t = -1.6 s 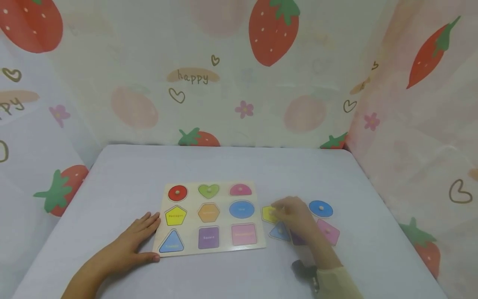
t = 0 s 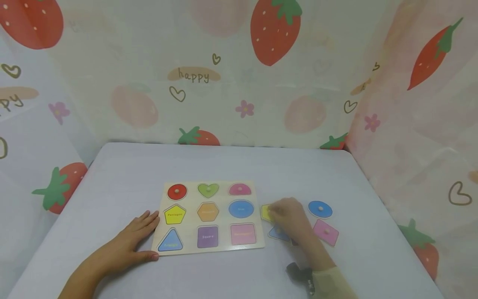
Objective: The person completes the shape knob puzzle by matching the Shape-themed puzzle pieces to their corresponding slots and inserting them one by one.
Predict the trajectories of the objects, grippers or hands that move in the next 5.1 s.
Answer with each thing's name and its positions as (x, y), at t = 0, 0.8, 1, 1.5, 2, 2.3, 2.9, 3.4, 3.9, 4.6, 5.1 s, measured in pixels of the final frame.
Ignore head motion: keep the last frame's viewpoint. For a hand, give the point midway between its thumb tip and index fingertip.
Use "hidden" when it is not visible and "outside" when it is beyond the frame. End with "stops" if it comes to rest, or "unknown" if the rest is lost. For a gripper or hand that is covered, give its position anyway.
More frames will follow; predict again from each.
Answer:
yellow pentagon puzzle piece: (270, 213) (268, 211) (267, 210) (261, 207) (243, 198) (227, 197) (194, 200) (179, 204) (176, 210) (173, 213) (174, 214)
right hand: (264, 206) (264, 204) (263, 204) (257, 201) (240, 195) (224, 194) (194, 196) (180, 199) (177, 203) (174, 207) (175, 207)

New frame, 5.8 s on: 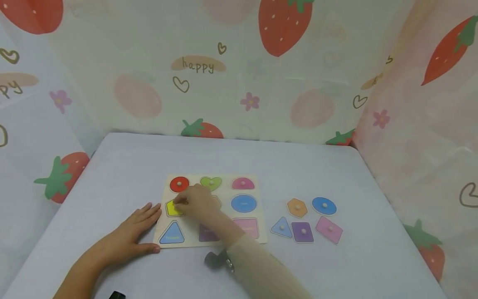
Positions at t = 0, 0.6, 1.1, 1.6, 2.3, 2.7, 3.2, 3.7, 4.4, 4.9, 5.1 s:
right hand: (175, 201) (176, 201) (176, 201) (179, 199) (198, 195) (216, 199) (239, 205) (266, 202) (284, 199) (288, 200) (289, 201)

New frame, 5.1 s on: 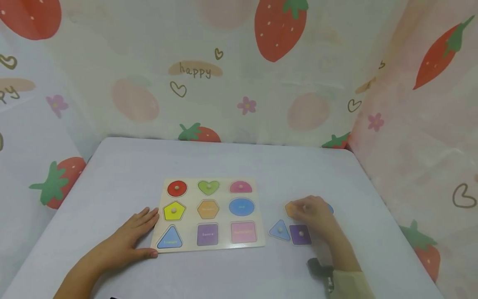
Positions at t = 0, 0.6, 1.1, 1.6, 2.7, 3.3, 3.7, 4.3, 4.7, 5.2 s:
orange hexagon puzzle piece: (295, 210) (295, 210) (294, 210) (293, 209) (292, 207) (294, 202) (277, 192) (232, 186) (222, 193) (212, 204)
right hand: (287, 204) (287, 205) (288, 204) (287, 202) (286, 202) (287, 198) (272, 190) (230, 183) (220, 190) (211, 199)

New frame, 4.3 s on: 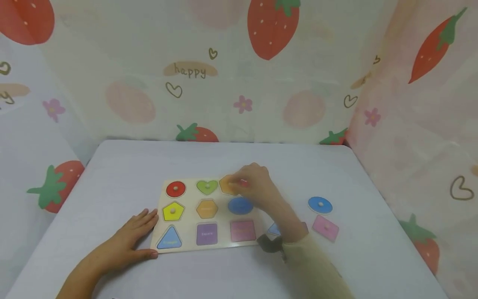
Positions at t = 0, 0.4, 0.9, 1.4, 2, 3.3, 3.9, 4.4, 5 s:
orange hexagon puzzle piece: (229, 184) (220, 192) (210, 203) (208, 207) stops
right hand: (227, 182) (218, 189) (209, 198) (207, 203) (205, 204) (205, 200) (246, 195) (282, 193) (304, 192)

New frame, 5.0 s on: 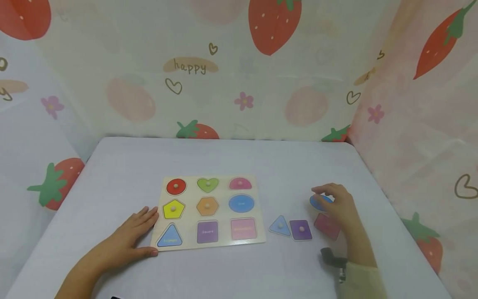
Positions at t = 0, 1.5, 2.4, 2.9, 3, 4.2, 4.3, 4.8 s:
blue oval puzzle piece: (322, 202) (322, 202) (321, 200) (320, 196) (319, 195) (275, 172) (270, 175) (253, 186)
right hand: (305, 190) (313, 198) (315, 195) (314, 192) (313, 191) (271, 170) (267, 172) (252, 184)

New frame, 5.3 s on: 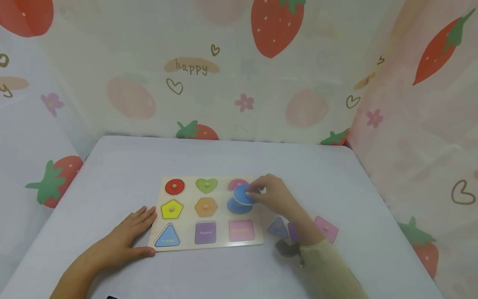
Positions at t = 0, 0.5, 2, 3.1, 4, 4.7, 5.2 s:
blue oval puzzle piece: (246, 194) (241, 200) (239, 205) stops
right hand: (245, 190) (239, 194) (236, 198) (238, 198) (270, 206) (272, 220) (272, 222)

